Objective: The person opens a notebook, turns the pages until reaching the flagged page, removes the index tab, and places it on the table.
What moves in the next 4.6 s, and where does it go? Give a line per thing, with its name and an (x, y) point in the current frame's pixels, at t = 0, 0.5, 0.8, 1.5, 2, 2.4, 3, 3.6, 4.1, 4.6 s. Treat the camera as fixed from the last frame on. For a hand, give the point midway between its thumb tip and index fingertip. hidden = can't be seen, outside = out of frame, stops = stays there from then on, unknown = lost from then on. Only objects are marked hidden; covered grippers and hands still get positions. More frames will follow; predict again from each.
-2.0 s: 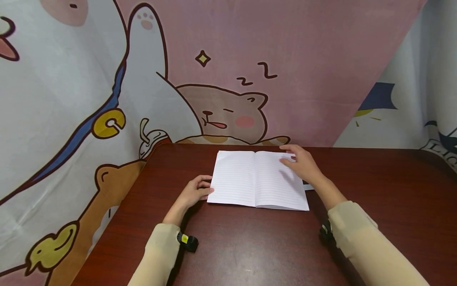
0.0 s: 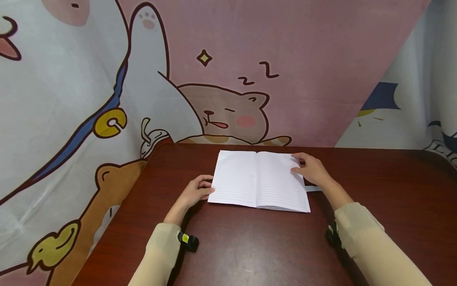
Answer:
right hand: (297, 162) (299, 164) (299, 165) (301, 165) (301, 162) (302, 158) (304, 157) (296, 158) (292, 161) (286, 165)

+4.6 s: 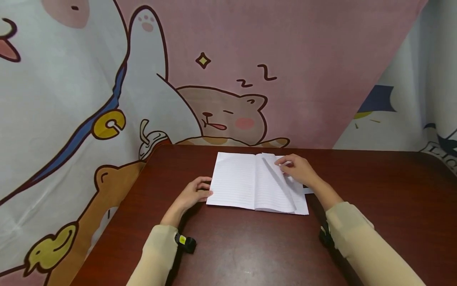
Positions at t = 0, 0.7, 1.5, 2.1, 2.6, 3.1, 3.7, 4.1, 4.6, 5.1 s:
right hand: (284, 166) (280, 171) (274, 174) (271, 172) (265, 176) (259, 177) (250, 180) (243, 182) (244, 181) (253, 170)

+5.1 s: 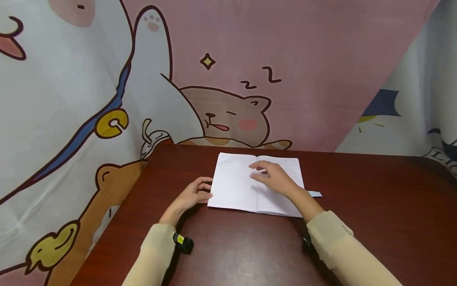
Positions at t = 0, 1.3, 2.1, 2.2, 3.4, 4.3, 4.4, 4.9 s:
right hand: (255, 172) (289, 158) (297, 158) (297, 159) (301, 165) (300, 166) (300, 166) (303, 162)

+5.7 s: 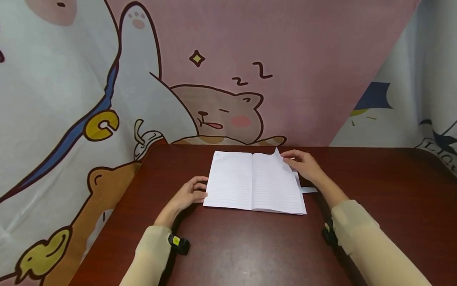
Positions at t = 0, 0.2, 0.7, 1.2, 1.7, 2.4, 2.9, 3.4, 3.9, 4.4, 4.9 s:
right hand: (288, 158) (284, 160) (276, 167) (272, 169) (266, 172) (258, 175) (254, 176) (252, 177) (258, 170) (264, 163) (270, 160)

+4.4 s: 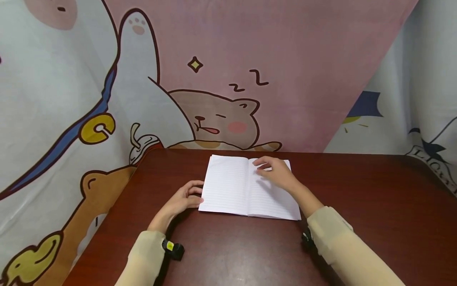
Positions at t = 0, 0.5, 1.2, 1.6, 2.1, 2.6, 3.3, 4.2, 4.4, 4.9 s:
right hand: (260, 168) (266, 164) (279, 162) (284, 162) (288, 164) (291, 167) (291, 166) (296, 166) (295, 165) (281, 166)

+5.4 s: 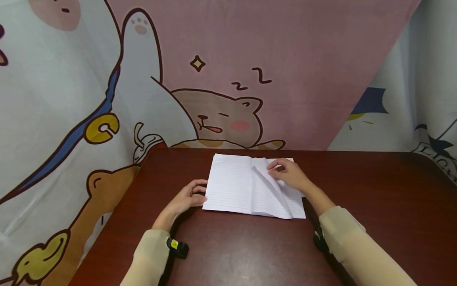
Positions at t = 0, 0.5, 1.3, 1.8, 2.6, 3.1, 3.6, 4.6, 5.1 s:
right hand: (274, 171) (271, 173) (252, 182) (252, 185) (290, 162) (296, 164) (296, 166) (294, 164) (298, 158)

